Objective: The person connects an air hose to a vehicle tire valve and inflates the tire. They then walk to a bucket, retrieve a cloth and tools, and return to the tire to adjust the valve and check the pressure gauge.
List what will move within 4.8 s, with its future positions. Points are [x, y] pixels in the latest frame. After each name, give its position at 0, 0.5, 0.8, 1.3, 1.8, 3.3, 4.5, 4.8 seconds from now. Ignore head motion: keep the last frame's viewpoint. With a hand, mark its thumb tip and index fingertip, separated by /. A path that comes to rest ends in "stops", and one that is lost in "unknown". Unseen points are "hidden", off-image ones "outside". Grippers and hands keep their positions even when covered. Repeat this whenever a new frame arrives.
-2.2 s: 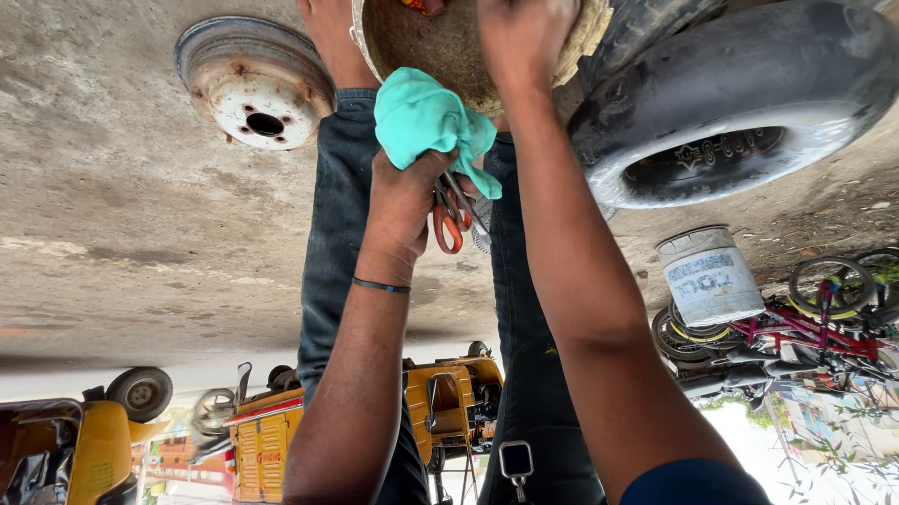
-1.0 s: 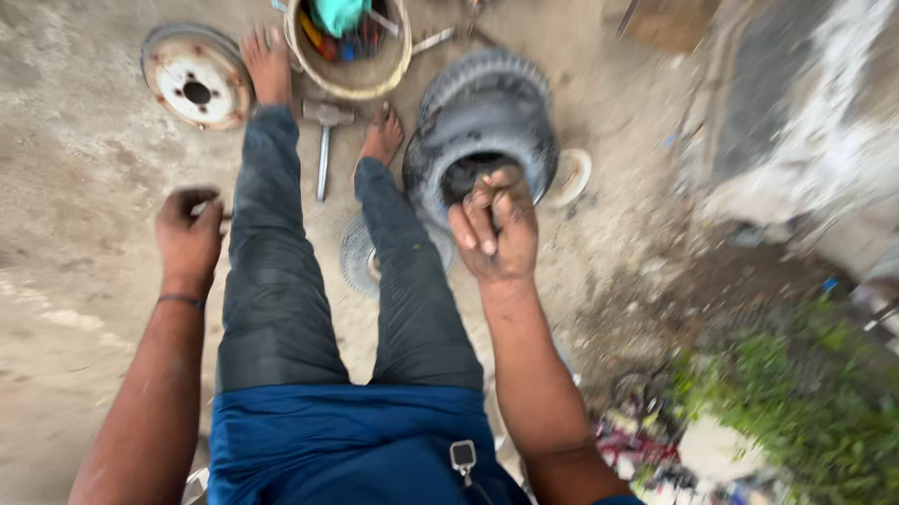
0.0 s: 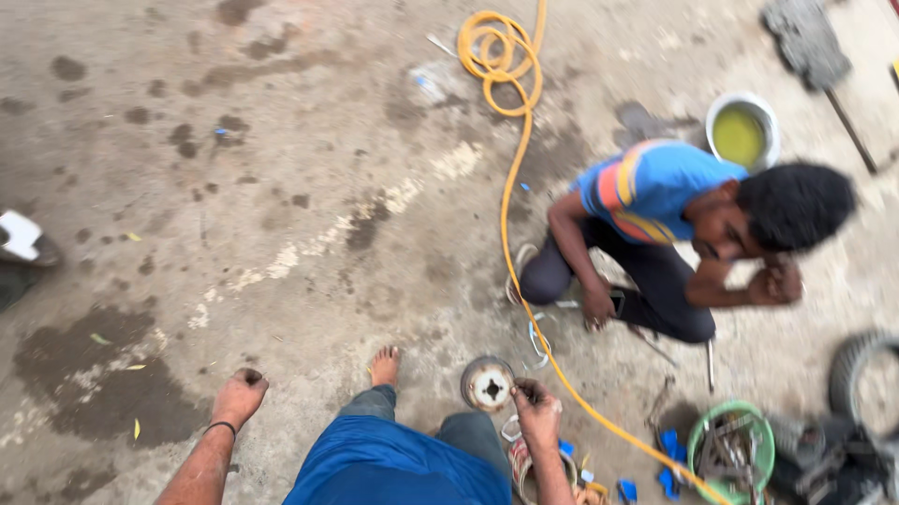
left hand: [271, 374]/[262, 370] [288, 331]/[281, 338] [342, 184]/[337, 194] outside outside outside outside outside
right hand: [515, 389]/[518, 382] [498, 209]/[499, 209] [558, 16]/[563, 14] outside/[660, 6] outside outside outside outside

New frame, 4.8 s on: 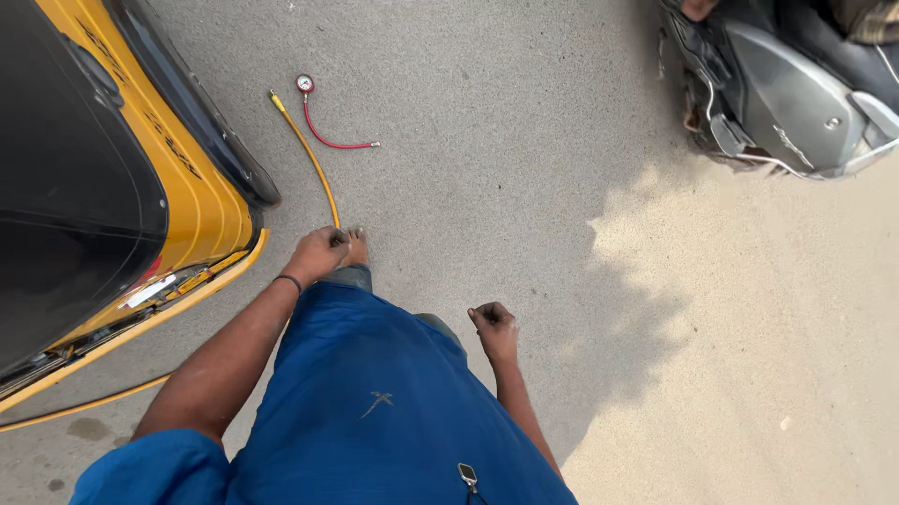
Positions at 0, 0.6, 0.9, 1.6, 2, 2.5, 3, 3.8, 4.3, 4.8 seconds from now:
small metal valve tool: hidden hidden hidden hidden hidden hidden [224, 106] [240, 105] [245, 113] [233, 112]
left hand: [351, 248]/[346, 242] [433, 53]/[436, 60] [441, 29]/[437, 30] outside outside [345, 51]/[341, 56] [299, 111]/[296, 113] [254, 134]/[253, 135] [236, 129]/[239, 133] [233, 129]/[237, 134]
right hand: [471, 310]/[479, 314] [458, 49]/[468, 38] [485, 1]/outside outside outside [272, 31]/[274, 46] [229, 106]/[223, 108] [239, 99]/[236, 100] [235, 112]/[232, 110] [228, 108]/[226, 105]

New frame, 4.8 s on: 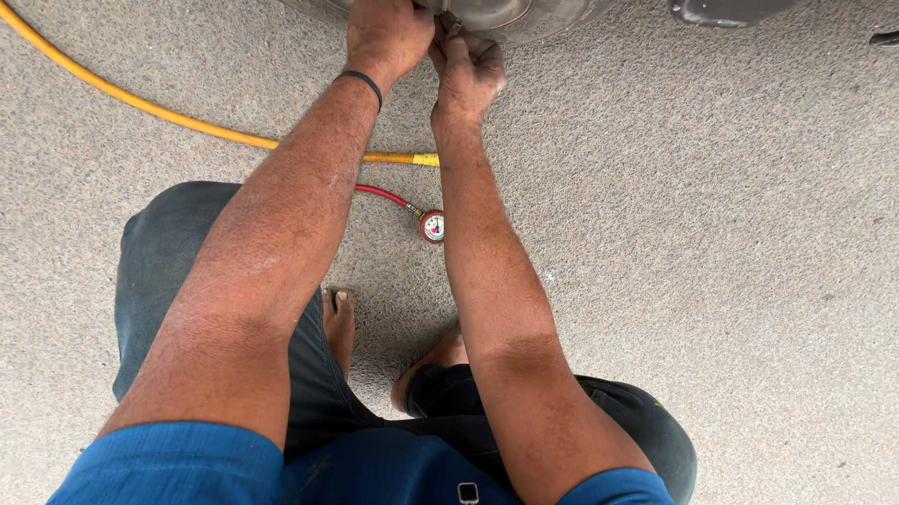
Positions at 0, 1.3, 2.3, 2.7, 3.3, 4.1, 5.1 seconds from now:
left hand: [415, 14]/[407, 17] [443, 33]/[435, 31] [444, 35]/[429, 37] [446, 30]/[422, 31] [434, 12]/[420, 24] stops
right hand: [452, 32]/[461, 35] [438, 51]/[425, 60] [430, 47]/[428, 60] [426, 47]/[429, 58] [437, 45]/[417, 47] [427, 39]/[415, 48] [435, 40]/[417, 49]

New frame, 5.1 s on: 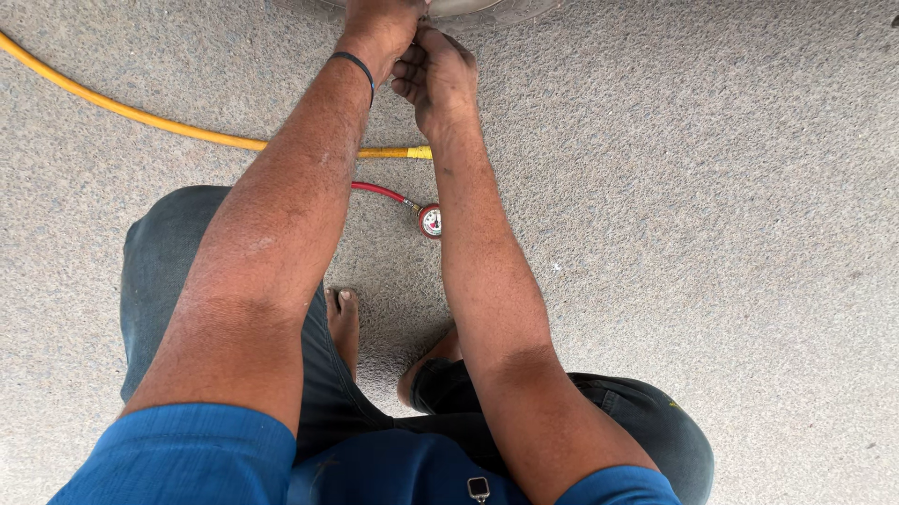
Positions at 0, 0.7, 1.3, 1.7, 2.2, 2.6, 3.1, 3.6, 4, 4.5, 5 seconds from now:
small metal valve tool: [421, 22] hidden hidden [402, 52] [409, 48] [411, 41] [414, 32] [417, 23] [412, 42] hidden hidden
left hand: outside/[411, 9] [428, 11]/[413, 15] [422, 5]/[415, 24] [419, 8]/[419, 34] outside/[425, 23] outside/[408, 21] [429, 5]/[416, 15] outside/[419, 22] [426, 3]/[419, 19] [434, 10]/[421, 21] [424, 1]/[418, 25]

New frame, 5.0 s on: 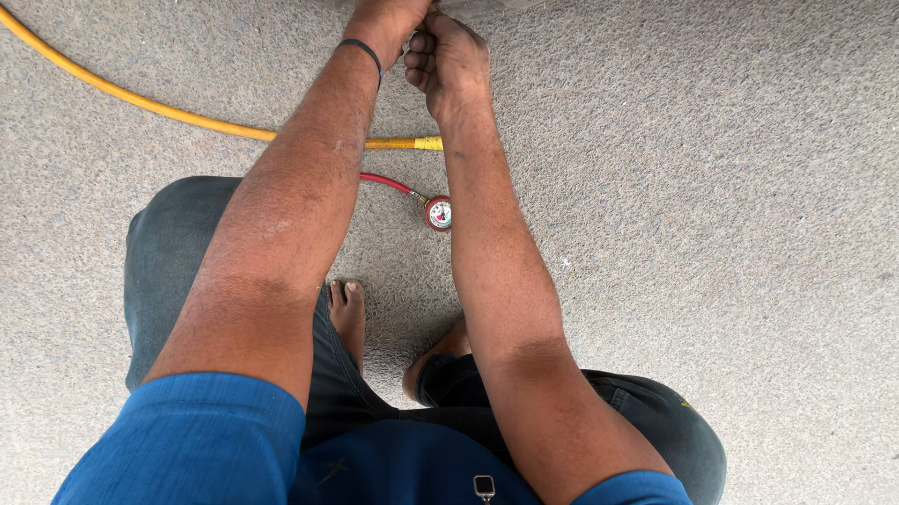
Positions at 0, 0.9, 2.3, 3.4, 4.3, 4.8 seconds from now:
left hand: outside/[429, 15] outside/[434, 12] [446, 0]/[444, 12] [446, 1]/[429, 7] [448, 6]/[439, 16] [449, 11]/[439, 19]

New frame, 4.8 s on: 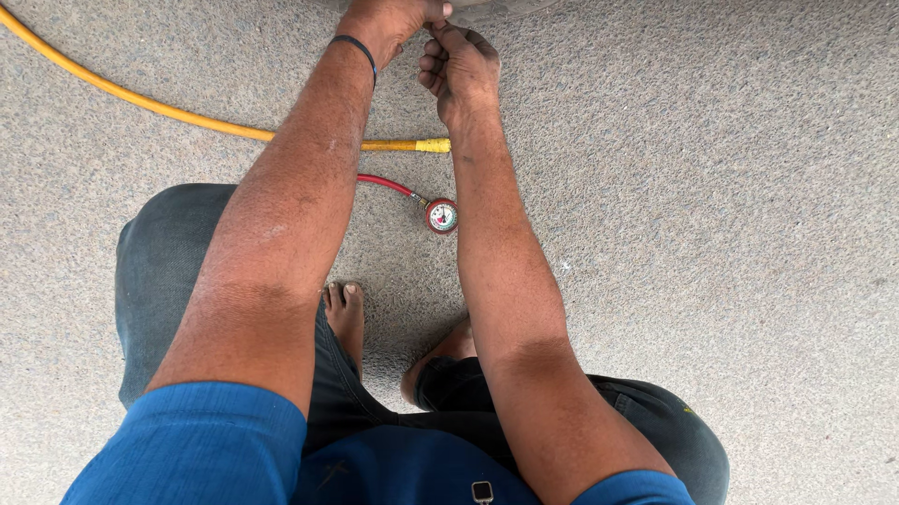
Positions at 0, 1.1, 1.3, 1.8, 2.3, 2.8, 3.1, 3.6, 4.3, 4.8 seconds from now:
left hand: [448, 13]/[437, 21] outside/[421, 17] [445, 13]/[433, 16] [439, 7]/[439, 19] [442, 13]/[429, 21] [432, 9]/[430, 26] [437, 13]/[427, 24] [439, 9]/[432, 28] [438, 15]/[428, 25] [430, 5]/[428, 28]

